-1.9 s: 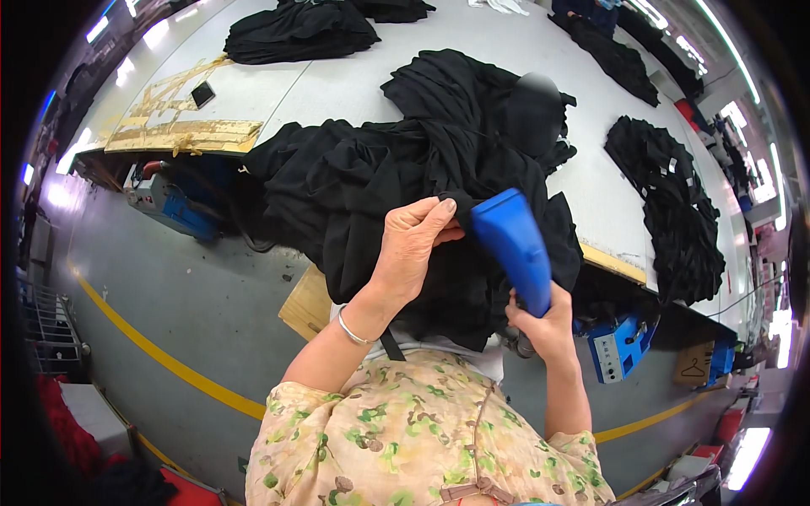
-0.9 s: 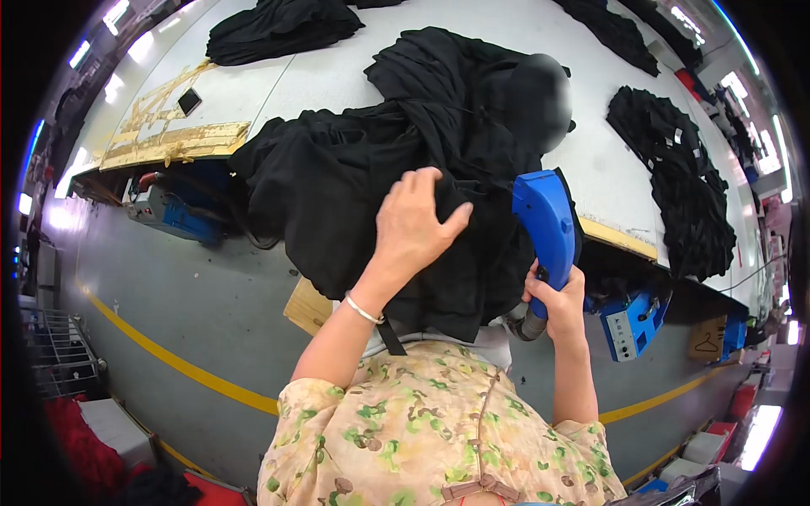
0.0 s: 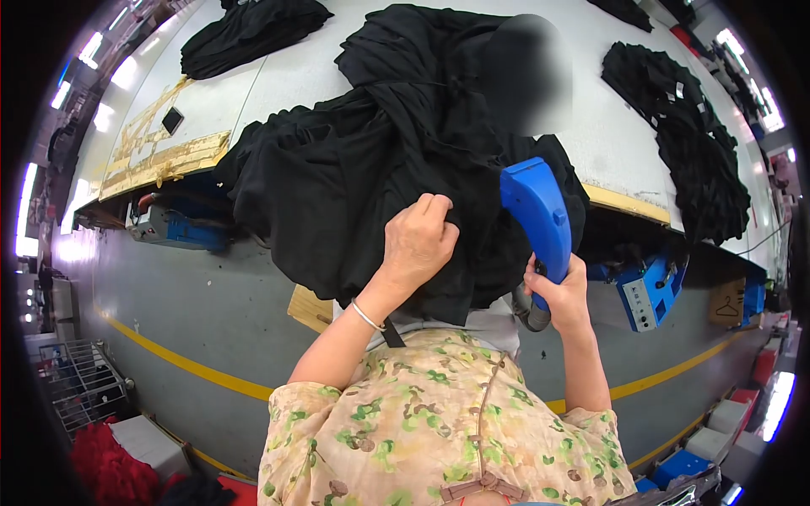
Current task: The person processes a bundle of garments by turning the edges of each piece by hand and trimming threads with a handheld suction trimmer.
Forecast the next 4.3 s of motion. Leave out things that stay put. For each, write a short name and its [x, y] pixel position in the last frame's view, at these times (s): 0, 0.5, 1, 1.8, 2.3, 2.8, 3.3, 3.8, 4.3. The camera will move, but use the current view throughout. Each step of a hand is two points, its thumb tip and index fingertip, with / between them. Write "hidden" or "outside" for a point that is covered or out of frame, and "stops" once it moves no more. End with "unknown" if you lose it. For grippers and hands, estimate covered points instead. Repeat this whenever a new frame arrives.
blue handheld suction thread trimmer: [543, 219] [493, 216] [530, 195] [498, 193] [539, 191] [521, 201] [505, 191] [461, 206] [463, 200]
tied bundle of black garments: [405, 152] [389, 156] [379, 156] [381, 152] [380, 156] [381, 153] [366, 153] [347, 161] [342, 167]
left hand: [445, 216]/[442, 212] [424, 194]/[435, 187] [398, 187]/[377, 210] [438, 206]/[447, 160] [234, 174]/[230, 160] [409, 156]/[396, 164] [376, 195]/[378, 190] [375, 195]/[381, 190] [365, 197]/[368, 189]
right hand: [526, 277]/[531, 265] [499, 280]/[502, 264] [512, 260]/[516, 246] [499, 255]/[506, 243] [519, 251]/[523, 240] [505, 260]/[511, 250] [494, 258]/[498, 243] [469, 277]/[474, 258] [460, 283]/[465, 268]

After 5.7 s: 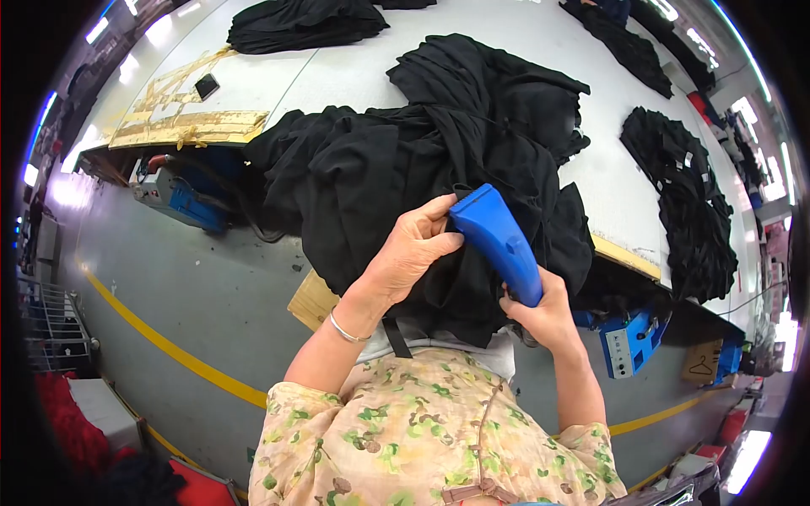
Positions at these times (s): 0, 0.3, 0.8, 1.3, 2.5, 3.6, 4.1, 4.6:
blue handheld suction thread trimmer: [502, 242] [566, 229] [571, 251] [563, 251] [520, 245] [522, 241] [526, 232] [554, 228]
tied bundle of black garments: [424, 177] [430, 176] [449, 177] [448, 176] [437, 176] stops
left hand: [461, 238]/[465, 200] [315, 168]/[312, 157] [495, 237]/[487, 230] [482, 230]/[482, 231] [461, 218]/[468, 215] [484, 227]/[495, 202] [484, 238]/[494, 196] [337, 157]/[323, 126]
right hand: [507, 296]/[512, 282] [539, 281]/[543, 271] [548, 299]/[552, 290] [541, 300]/[545, 290] [513, 303]/[518, 289] [521, 295]/[527, 284] [520, 288]/[525, 275] [533, 282]/[537, 272]

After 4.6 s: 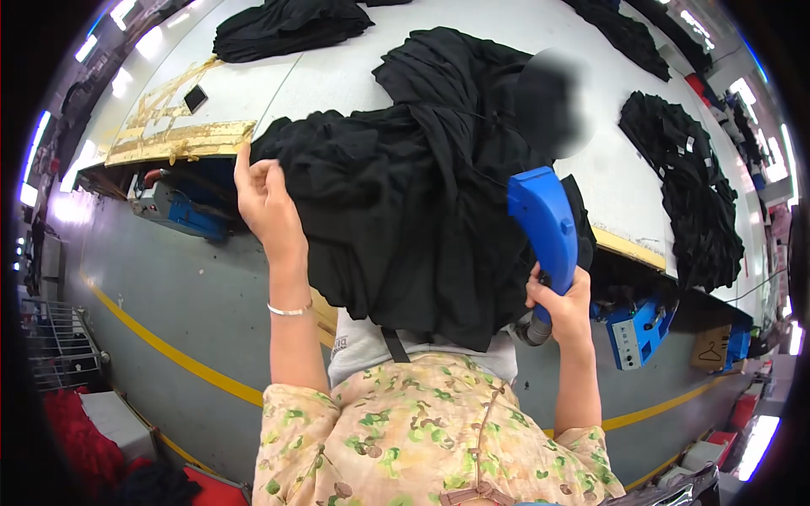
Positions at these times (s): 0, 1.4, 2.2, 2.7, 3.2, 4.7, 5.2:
blue handheld suction thread trimmer: [548, 228] [540, 248] [503, 233] [543, 222] [508, 226] [533, 208] [544, 212]
tied bundle of black garments: [418, 175] [430, 178] [378, 191] [395, 177] [416, 168] [419, 161] [424, 158]
left hand: [314, 169]/[298, 138] [409, 223]/[413, 217] [399, 226]/[410, 214] [420, 212]/[414, 236] [463, 226]/[471, 186] [461, 193]/[466, 183] [452, 170]/[455, 188]
right hand: [527, 285]/[531, 275] [525, 304]/[528, 293] [483, 310]/[489, 294] [519, 290]/[524, 278] [513, 287]/[518, 273] [516, 267]/[520, 256] [527, 268]/[530, 259]

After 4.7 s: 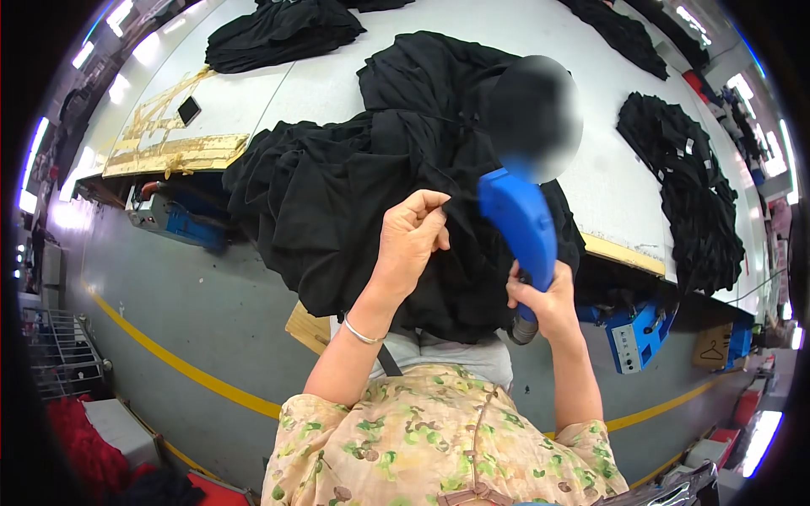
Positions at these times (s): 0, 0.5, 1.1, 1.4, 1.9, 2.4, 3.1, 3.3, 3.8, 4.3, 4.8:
blue handheld suction thread trimmer: [524, 228] [536, 231] [505, 223] [513, 221] [544, 233] [548, 252] [496, 251] [478, 259] [532, 236] [510, 233] [504, 235]
left hand: [449, 214]/[454, 204] [438, 192]/[441, 210] [461, 234]/[469, 181] [458, 245]/[467, 186] [263, 199]/[262, 186] [440, 252]/[444, 249] [426, 234]/[434, 231] [422, 232]/[426, 222] [434, 224]/[425, 247] [453, 248]/[464, 218] [447, 255]/[461, 213]
right hand: [506, 289]/[510, 277] [517, 289]/[520, 279] [509, 280]/[513, 266] [504, 283]/[510, 272] [523, 284]/[527, 275] [528, 301]/[531, 293] [496, 314]/[499, 302] [489, 316]/[491, 303] [520, 295]/[523, 282] [507, 294]/[511, 280] [499, 300]/[503, 284]

